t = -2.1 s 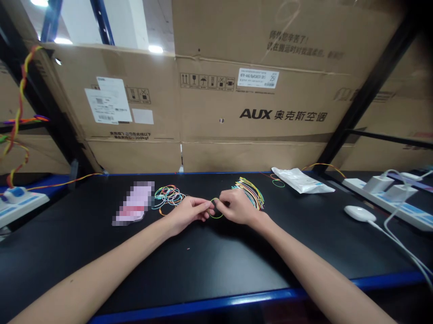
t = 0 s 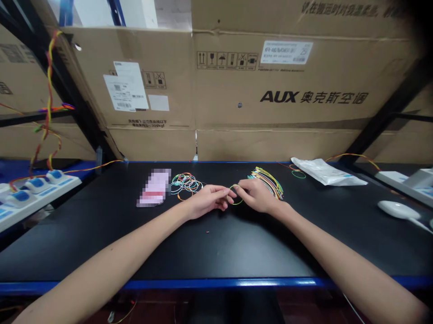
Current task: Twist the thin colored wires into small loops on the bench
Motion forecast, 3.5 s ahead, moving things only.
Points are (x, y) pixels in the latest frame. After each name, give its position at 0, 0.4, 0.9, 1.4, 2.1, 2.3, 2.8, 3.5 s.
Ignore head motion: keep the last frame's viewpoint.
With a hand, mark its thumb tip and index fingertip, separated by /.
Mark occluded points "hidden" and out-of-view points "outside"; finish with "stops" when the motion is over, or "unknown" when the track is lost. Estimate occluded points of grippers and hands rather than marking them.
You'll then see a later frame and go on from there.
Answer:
thin yellow-green wire loop: (236, 194) (232, 195) (232, 197) (230, 195) (231, 191) (232, 193) (228, 188) (230, 189)
left hand: (233, 191)/(236, 197) (234, 197)/(236, 200) (233, 194)/(235, 198) (232, 193)/(237, 201) (229, 186)/(233, 193) (232, 190)/(232, 199) (226, 184)/(229, 190) (230, 188)/(231, 193)
right hand: (236, 188)/(243, 199) (234, 194)/(239, 204) (232, 190)/(239, 201) (231, 189)/(238, 201) (231, 184)/(234, 200) (229, 186)/(234, 201) (232, 182)/(238, 199) (231, 182)/(235, 196)

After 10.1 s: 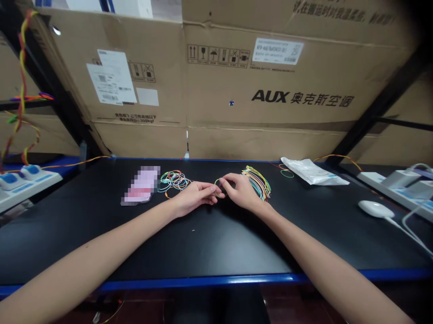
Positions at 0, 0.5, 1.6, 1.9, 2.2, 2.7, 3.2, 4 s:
left hand: (219, 189)/(222, 194) (217, 184)/(223, 187) (217, 183)/(222, 187) (216, 183)/(222, 185) (218, 186)/(219, 185) (216, 184)/(220, 193) (219, 187)/(220, 196) (219, 186)/(217, 198)

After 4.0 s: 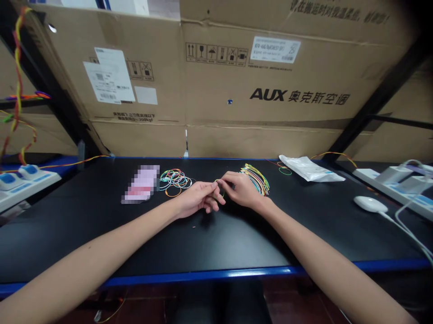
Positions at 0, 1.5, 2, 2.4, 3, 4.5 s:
thin yellow-green wire loop: (221, 189) (220, 186) (222, 180) (213, 179) (214, 183) (220, 183)
left hand: (219, 183)/(216, 195) (219, 185)/(221, 193) (221, 187)/(220, 188) (209, 181)/(210, 180) (214, 189)/(216, 174) (219, 193)/(220, 177)
right hand: (219, 182)/(221, 190) (220, 180)/(226, 189) (224, 171)/(224, 180) (220, 177)/(217, 179) (218, 179)/(215, 184) (223, 172)/(224, 191)

